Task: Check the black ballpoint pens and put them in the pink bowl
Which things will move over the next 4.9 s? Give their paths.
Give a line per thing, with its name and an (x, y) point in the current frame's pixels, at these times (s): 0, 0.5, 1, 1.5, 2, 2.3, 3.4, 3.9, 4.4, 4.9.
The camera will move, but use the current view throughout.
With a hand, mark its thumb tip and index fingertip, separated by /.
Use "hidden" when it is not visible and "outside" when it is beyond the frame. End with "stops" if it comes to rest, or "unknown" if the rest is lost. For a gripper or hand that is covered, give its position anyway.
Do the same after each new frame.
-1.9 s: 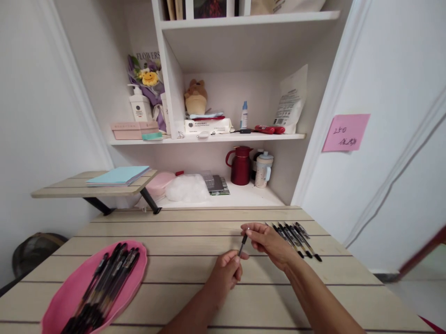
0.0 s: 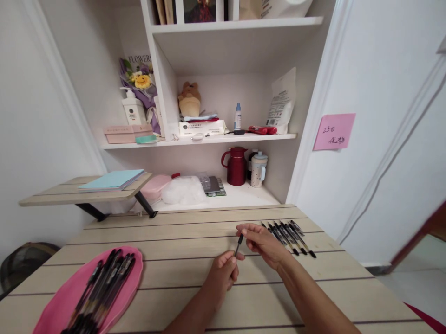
black ballpoint pen: (238, 245) (237, 242) (237, 242) (238, 244) (241, 243) (241, 244) (227, 237) (184, 244) (99, 276) hidden
black ballpoint pen: hidden hidden hidden hidden hidden hidden (273, 241) (264, 240) (260, 245) (246, 240)
clear and black pen cap: hidden hidden hidden (256, 220) (247, 225) (245, 230) (230, 229) (189, 231) (105, 264) hidden
left hand: (238, 257)/(243, 259) (237, 256)/(241, 258) (237, 256)/(241, 257) (238, 259)/(242, 259) (239, 260)/(244, 260) (239, 260)/(244, 261) (227, 253)/(224, 247) (182, 256)/(185, 244) (90, 288)/(98, 282) (181, 265)/(182, 261)
right hand: (241, 233)/(241, 233) (252, 222)/(250, 226) (269, 238)/(265, 238) (254, 223)/(254, 224) (246, 227)/(245, 222) (243, 234)/(242, 230) (281, 233)/(281, 238) (277, 254)/(277, 256) (273, 260)/(276, 266) (258, 259)/(258, 263)

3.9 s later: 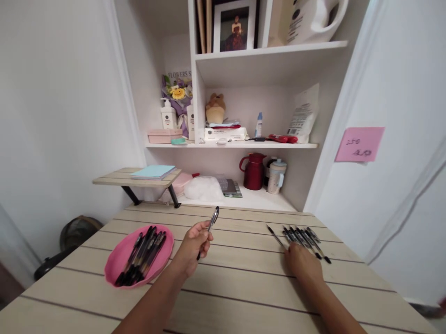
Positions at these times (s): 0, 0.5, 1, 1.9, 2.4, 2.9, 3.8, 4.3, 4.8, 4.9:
black ballpoint pen: (210, 225) (144, 240) hidden hidden hidden hidden hidden hidden hidden hidden
black ballpoint pen: (277, 238) (274, 242) (261, 234) (258, 230) (262, 233) stops
clear and black pen cap: (215, 215) (149, 232) hidden hidden hidden hidden hidden hidden hidden hidden
left hand: (209, 232)/(210, 225) (139, 246)/(143, 244) (206, 241)/(206, 240) (258, 238)/(262, 243) (261, 241)/(266, 246) stops
right hand: (290, 252)/(290, 255) (286, 257)/(288, 263) (271, 251)/(271, 256) (295, 245)/(295, 248) (274, 216)/(272, 217) (266, 221)/(267, 226) stops

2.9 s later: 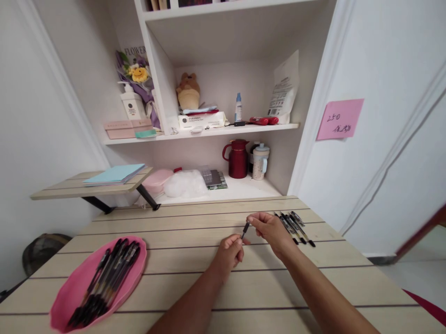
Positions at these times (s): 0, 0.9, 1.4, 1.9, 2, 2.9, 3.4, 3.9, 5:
clear and black pen cap: hidden hidden hidden hidden hidden hidden (259, 228) (265, 210) (247, 223)
right hand: (248, 218)/(250, 222) (249, 221)/(248, 221) (249, 221)/(249, 224) (248, 221)/(250, 225) (249, 221)/(249, 224) (276, 225)/(277, 230) (266, 234)/(263, 232) (259, 213)/(258, 210) (241, 228)/(244, 233)

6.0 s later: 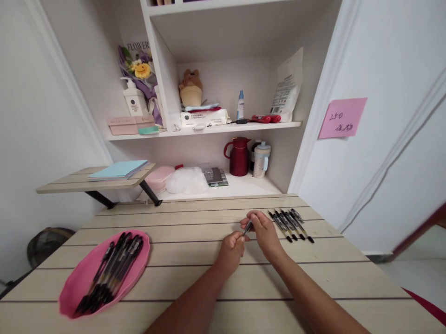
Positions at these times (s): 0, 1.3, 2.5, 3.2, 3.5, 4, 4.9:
black ballpoint pen: (246, 230) (124, 247) hidden hidden hidden hidden hidden
black ballpoint pen: (283, 227) (283, 227) (230, 228) (249, 227) stops
clear and black pen cap: (249, 225) (127, 240) hidden hidden hidden hidden hidden
left hand: (244, 238)/(249, 243) (124, 258)/(125, 261) (237, 225)/(238, 232) (252, 234)/(254, 242) stops
right hand: (252, 214)/(247, 217) (281, 205)/(279, 207) (238, 243)/(241, 249) (269, 217)/(265, 219) (258, 209)/(257, 209) (257, 215)/(254, 210) (251, 215)/(255, 220)

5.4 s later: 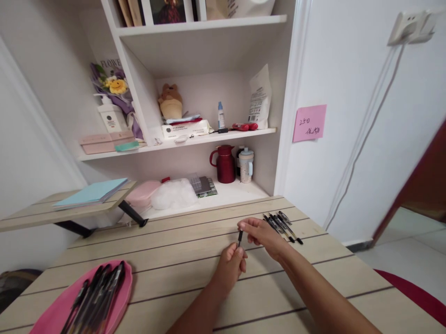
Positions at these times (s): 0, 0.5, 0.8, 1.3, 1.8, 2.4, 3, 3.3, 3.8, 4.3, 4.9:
black ballpoint pen: (239, 240) (239, 242) (240, 242) (239, 241) (237, 238) (238, 238) (240, 239) (239, 241) (239, 242) (243, 253) (231, 249)
clear and black pen cap: hidden hidden hidden hidden hidden (254, 231) (245, 218) (241, 228) (240, 232) (243, 243) (236, 242)
left hand: (244, 248)/(245, 257) (244, 249)/(245, 258) (244, 249)/(246, 259) (244, 248)/(245, 257) (242, 247)/(243, 257) (242, 247)/(244, 256) (243, 249)/(246, 259) (242, 249)/(245, 258) (244, 249)/(246, 258) (243, 257)/(245, 272) (228, 261)/(226, 263)
right hand: (240, 227)/(242, 231) (239, 230)/(244, 233) (240, 230)/(244, 232) (239, 230)/(242, 235) (272, 219)/(273, 225) (262, 235)/(259, 234) (245, 219)/(243, 217) (240, 230)/(242, 231) (239, 234)/(242, 238) (243, 231)/(242, 237) (276, 236)/(275, 241)

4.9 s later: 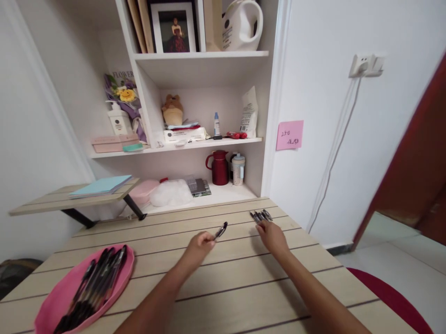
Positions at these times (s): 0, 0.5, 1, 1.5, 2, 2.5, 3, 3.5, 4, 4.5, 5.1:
black ballpoint pen: (218, 234) (108, 246) (102, 268) hidden hidden hidden hidden hidden hidden hidden hidden
black ballpoint pen: (256, 220) (249, 227) (246, 230) (213, 231) (223, 227) (224, 225) (227, 227) stops
clear and black pen cap: (222, 228) (113, 239) hidden hidden hidden hidden hidden hidden hidden hidden hidden
left hand: (215, 242)/(213, 245) (106, 258)/(104, 264) (101, 279)/(98, 283) (222, 233)/(224, 238) (227, 237)/(229, 244) stops
right hand: (256, 226)/(256, 231) (258, 236)/(259, 238) (253, 240)/(257, 246) (222, 247)/(224, 253) (263, 224)/(262, 226) (239, 211)/(236, 213) (229, 210)/(230, 212) (228, 213)/(229, 217) (227, 216)/(228, 220) stops

